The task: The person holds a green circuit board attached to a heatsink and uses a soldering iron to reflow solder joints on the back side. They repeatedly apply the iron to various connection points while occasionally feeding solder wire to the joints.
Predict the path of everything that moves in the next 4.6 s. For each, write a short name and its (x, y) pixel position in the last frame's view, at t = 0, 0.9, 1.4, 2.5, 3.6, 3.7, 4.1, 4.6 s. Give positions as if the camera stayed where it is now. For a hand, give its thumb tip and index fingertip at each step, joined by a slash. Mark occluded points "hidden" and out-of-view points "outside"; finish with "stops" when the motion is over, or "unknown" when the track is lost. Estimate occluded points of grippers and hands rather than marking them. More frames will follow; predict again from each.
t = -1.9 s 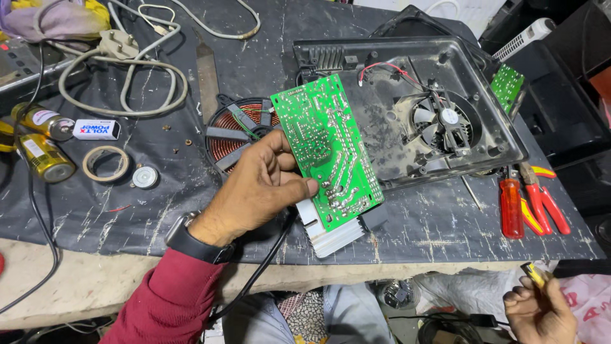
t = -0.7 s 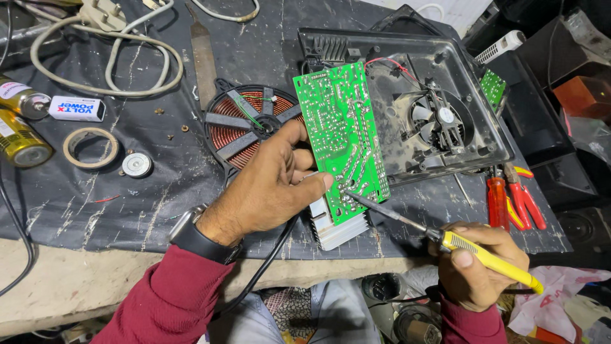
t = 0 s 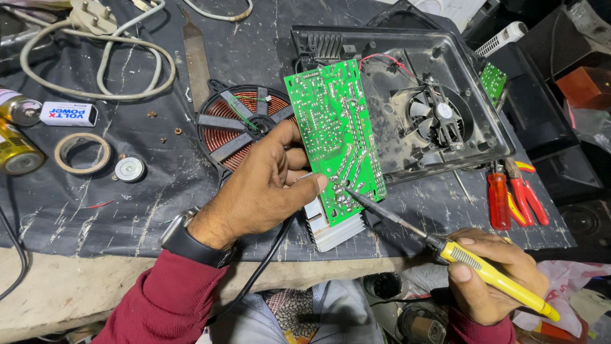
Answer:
yellow soldering iron: (449, 250) (445, 263) (442, 262) (450, 242) (451, 244) (451, 244) (452, 244) (465, 238)
right hand: (462, 263)/(470, 246) (451, 275)/(468, 258) (447, 271)/(465, 252) (475, 259)/(464, 242) (474, 261)/(461, 244) (474, 261)/(463, 244) (474, 262)/(463, 245) (490, 254)/(476, 242)

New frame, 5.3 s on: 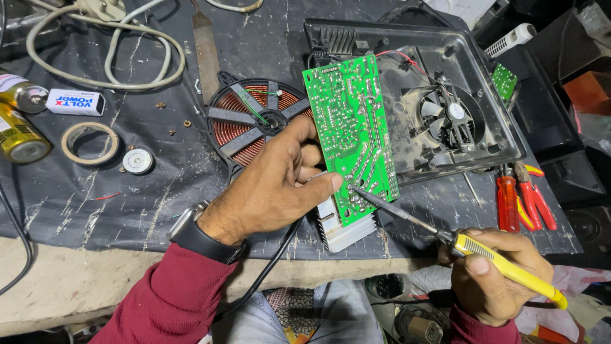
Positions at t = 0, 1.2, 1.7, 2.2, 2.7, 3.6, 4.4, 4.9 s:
green circuit board with heatsink: (351, 141) (350, 140) (347, 141) (346, 142) (349, 145) (346, 145) (347, 142) (330, 144)
yellow soldering iron: (460, 243) (470, 124) (592, 120) (493, 248) (479, 246) (482, 241) (443, 181) (393, 128)
right hand: (484, 261)/(476, 242) (506, 127)/(477, 109) (547, 125)/(526, 96) (507, 260)/(518, 240) (496, 254)/(510, 233) (507, 249)/(513, 225) (465, 189)/(449, 175) (406, 183)/(410, 164)

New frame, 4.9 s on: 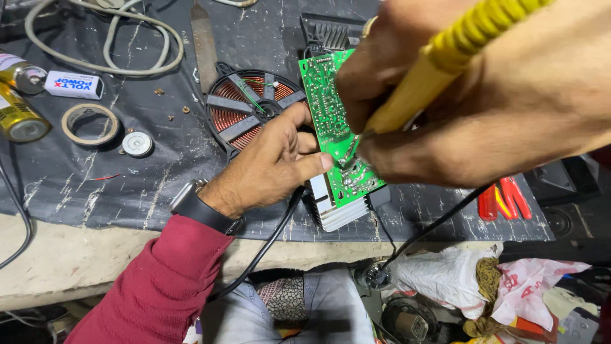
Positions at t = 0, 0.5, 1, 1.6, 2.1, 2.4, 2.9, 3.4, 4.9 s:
green circuit board with heatsink: (334, 129) (348, 128) (347, 128) (349, 131) stops
yellow soldering iron: (396, 110) (455, 153) (462, 172) (470, 173) (466, 174) (464, 174) (464, 172) (483, 171) (466, 177)
right hand: (406, 160)/(410, 143) (488, 167)/(466, 148) (476, 178)/(471, 163) (487, 179)/(480, 166) (487, 181)/(478, 166) (480, 182)/(476, 167) (481, 179)/(476, 165) (503, 178)/(495, 163) (494, 184)/(477, 175)

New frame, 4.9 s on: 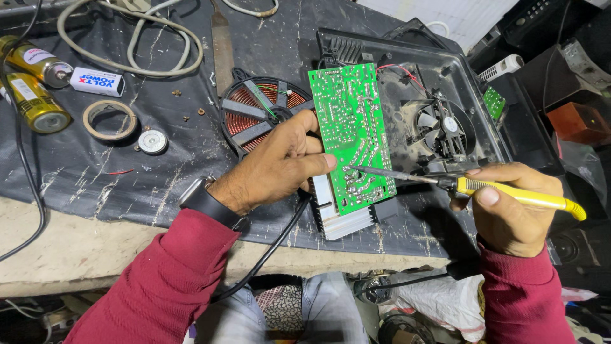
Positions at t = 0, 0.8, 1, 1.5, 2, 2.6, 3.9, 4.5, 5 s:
yellow soldering iron: (465, 186) (465, 183) (467, 181) (466, 154) (446, 100) (455, 91) (444, 258) (472, 247) (463, 249)
right hand: (492, 193)/(476, 185) (492, 190)/(478, 179) (493, 188)/(477, 178) (488, 156)/(478, 147) (473, 94)/(446, 88) (483, 93)/(462, 86) (449, 262)/(463, 250) (505, 262)/(485, 250) (493, 264)/(478, 248)

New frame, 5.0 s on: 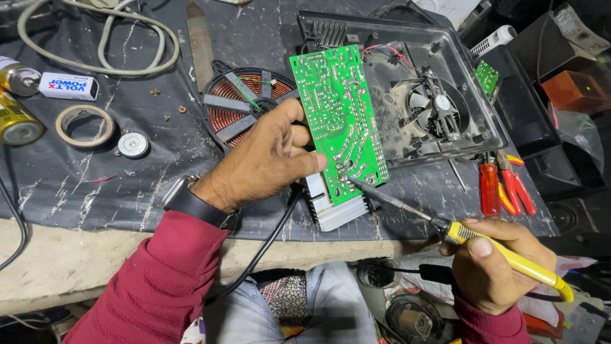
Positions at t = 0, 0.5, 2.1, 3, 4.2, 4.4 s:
yellow soldering iron: (456, 232) (456, 233) (492, 224) (508, 219) (477, 197) (471, 197)
red spool of solder wire: hidden hidden hidden outside (310, 227) (309, 225)
left hand: (321, 160)/(326, 124) (322, 160)/(328, 121) (319, 160)/(326, 126) outside (320, 215)/(319, 189) (319, 213)/(315, 192)
right hand: (487, 245)/(471, 230) (484, 243)/(471, 228) (527, 237)/(502, 228) (538, 255)/(515, 255) (512, 201)/(490, 198) (506, 202)/(486, 195)

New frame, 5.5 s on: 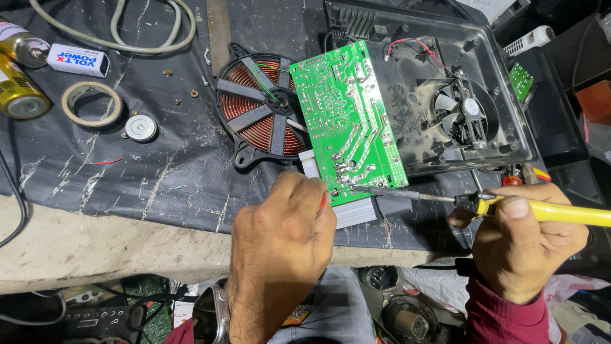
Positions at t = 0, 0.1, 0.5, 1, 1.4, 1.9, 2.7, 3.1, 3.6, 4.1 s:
yellow soldering iron: (487, 205) (487, 206) (487, 206) (488, 215) (495, 218) (489, 216) (511, 211) (522, 215) (498, 210) (552, 220)
red spool of solder wire: (322, 204) (322, 203) (322, 203) (326, 202) (335, 202) (335, 200) (321, 203) (153, 182) (69, 165) (71, 164)
left hand: (327, 203)/(321, 188) (327, 202)/(321, 186) (325, 202)/(319, 190) (328, 201)/(323, 191) (337, 201)/(332, 187) (339, 197)/(335, 185) (328, 200)/(322, 185) (188, 172)/(145, 141) (107, 181)/(29, 139) (326, 242)/(253, 143)
right hand: (517, 207)/(495, 205) (519, 202)/(497, 201) (516, 206)/(500, 202) (515, 218)/(506, 212) (522, 222)/(515, 216) (521, 216)/(510, 214) (553, 211)/(524, 214) (561, 220)/(530, 220) (533, 222)/(516, 215) (597, 237)/(558, 215)

